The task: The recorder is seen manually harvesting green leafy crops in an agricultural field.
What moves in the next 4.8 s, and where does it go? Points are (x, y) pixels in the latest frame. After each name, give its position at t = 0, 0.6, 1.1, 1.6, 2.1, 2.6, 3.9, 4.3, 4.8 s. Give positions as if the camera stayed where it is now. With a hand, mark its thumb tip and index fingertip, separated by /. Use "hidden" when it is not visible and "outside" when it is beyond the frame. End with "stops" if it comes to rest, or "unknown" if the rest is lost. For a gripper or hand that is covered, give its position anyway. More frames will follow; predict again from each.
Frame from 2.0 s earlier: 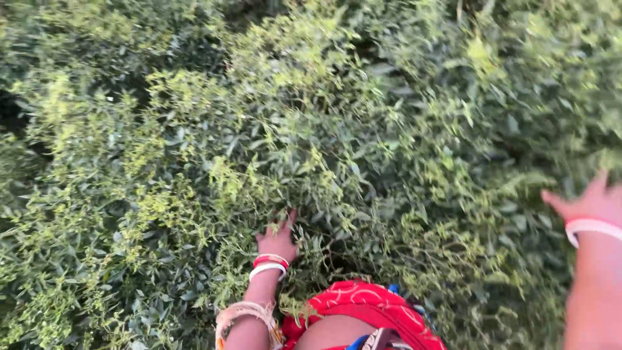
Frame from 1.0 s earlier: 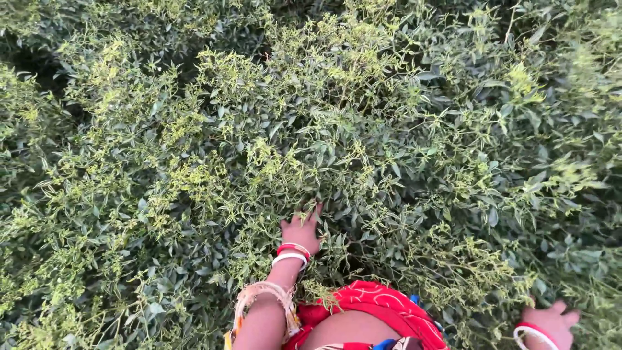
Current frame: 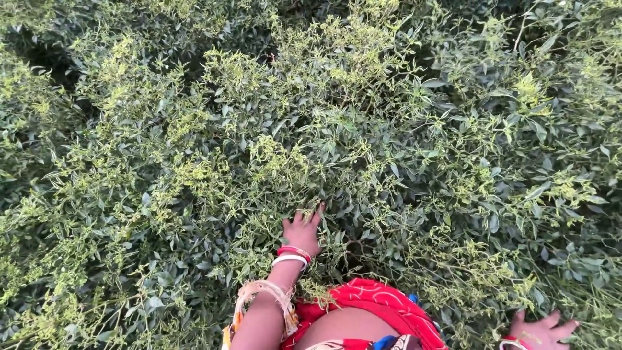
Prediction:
white and orange sack bag with rope handles: (233, 331) (234, 332) (233, 333) (217, 309) (202, 288) (162, 295) (176, 259) hidden hidden
left hand: (323, 245)/(321, 202) (321, 246)/(323, 203) (322, 248)/(328, 204) (342, 207)/(350, 182) (290, 201)/(277, 173) (286, 211)/(278, 189) (205, 143)/(195, 134) (255, 210)/(256, 186) (253, 212)/(253, 189)
right hand: (521, 309)/(562, 317) (524, 306)/(564, 316) (523, 307)/(565, 316) (510, 311)/(545, 326) (538, 279)/(549, 273) (289, 193)/(299, 168) (299, 231)/(308, 217) (303, 231)/(310, 217) (295, 186)/(302, 178)

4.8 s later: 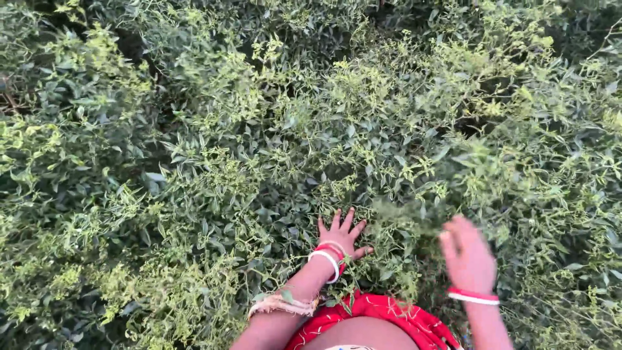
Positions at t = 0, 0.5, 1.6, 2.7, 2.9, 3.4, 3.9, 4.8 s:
left hand: (372, 248)/(364, 218) (367, 257)/(361, 225) (480, 300)/(489, 263) (438, 267)/(423, 227) (437, 267)/(423, 228) (429, 267)/(418, 227) (429, 264)/(416, 225) (416, 269)/(406, 232)
right hand: (444, 235)/(449, 225) (431, 220)/(453, 202) (423, 259)/(427, 245) (547, 284)/(554, 275) outside (513, 274)/(527, 253) (498, 279)/(501, 267) (600, 184)/(621, 170)

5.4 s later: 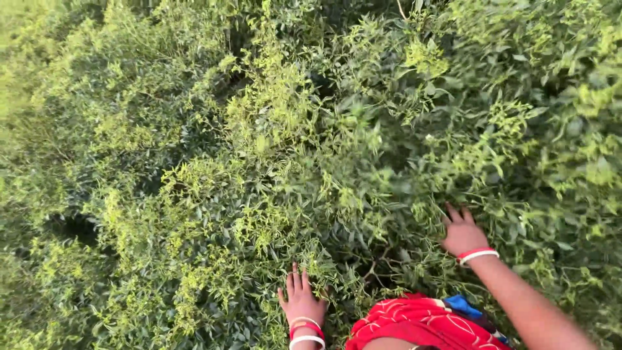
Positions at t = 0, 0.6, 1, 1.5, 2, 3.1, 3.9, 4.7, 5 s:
left hand: (326, 292)/(302, 267) (315, 284)/(299, 263) (317, 240)/(289, 212) (310, 282)/(279, 260) (268, 288)/(251, 269) (257, 293)/(246, 286) (262, 310)/(252, 291) (155, 257)/(120, 260) (252, 257)/(230, 228)
right hand: (440, 243)/(444, 217) (438, 243)/(445, 218) (443, 240)/(448, 215) (443, 240)/(450, 212) (442, 243)/(453, 219) (468, 237)/(470, 231) (283, 199)/(284, 178) (298, 277)/(291, 254) (309, 278)/(300, 254)

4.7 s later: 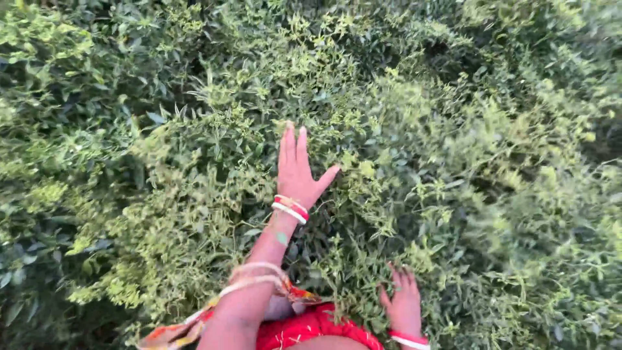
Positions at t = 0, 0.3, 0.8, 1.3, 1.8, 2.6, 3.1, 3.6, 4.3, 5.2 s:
white and orange sack bag with rope handles: (219, 319) (214, 320) (205, 327) (213, 330) hidden hidden outside outside outside outside
left hand: (338, 167)/(301, 128) (385, 245)/(375, 193) (361, 266)/(371, 223) (365, 263)/(372, 224) (364, 265)/(374, 227) (366, 275)/(373, 238) outside/(546, 323) (475, 339)/(487, 295) (430, 314)/(417, 291) (428, 311)/(417, 284)
right hand: (380, 285)/(391, 262) (383, 293)/(395, 269) (390, 284)/(399, 263) (482, 262)/(499, 254) (417, 297)/(430, 275) (505, 307)/(505, 287) (533, 314)/(544, 302) (506, 315)/(512, 304) (510, 319)/(516, 305) (521, 317)/(524, 305)

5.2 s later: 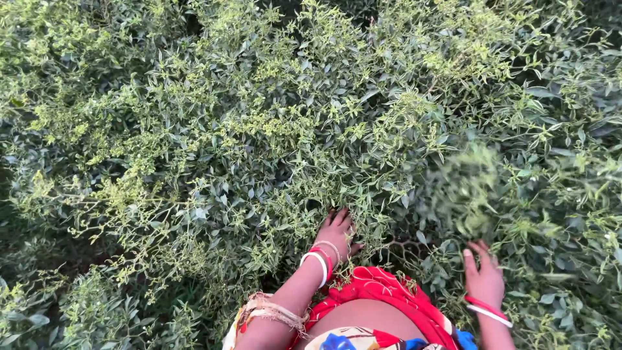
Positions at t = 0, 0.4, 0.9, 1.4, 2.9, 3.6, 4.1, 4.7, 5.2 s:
white and orange sack bag with rope handles: (243, 324) (241, 328) (235, 333) (233, 336) (184, 314) (209, 319) (203, 316) (187, 290) (210, 286)
left hand: (359, 247)/(352, 224) (360, 249)/(350, 229) (355, 256)/(352, 228) (330, 253)/(331, 238) (242, 204)/(243, 195) (307, 235)/(303, 218) (304, 231)/(296, 215) (238, 173)/(240, 163) (286, 187)/(291, 182)
right hand: (466, 253)/(475, 242) (461, 216)/(469, 200) (356, 188)/(360, 157) (375, 221)/(370, 191) (402, 216)/(406, 197) (406, 217)/(414, 204) (411, 219)/(417, 208) (413, 222)/(417, 205) (418, 240)/(430, 216)

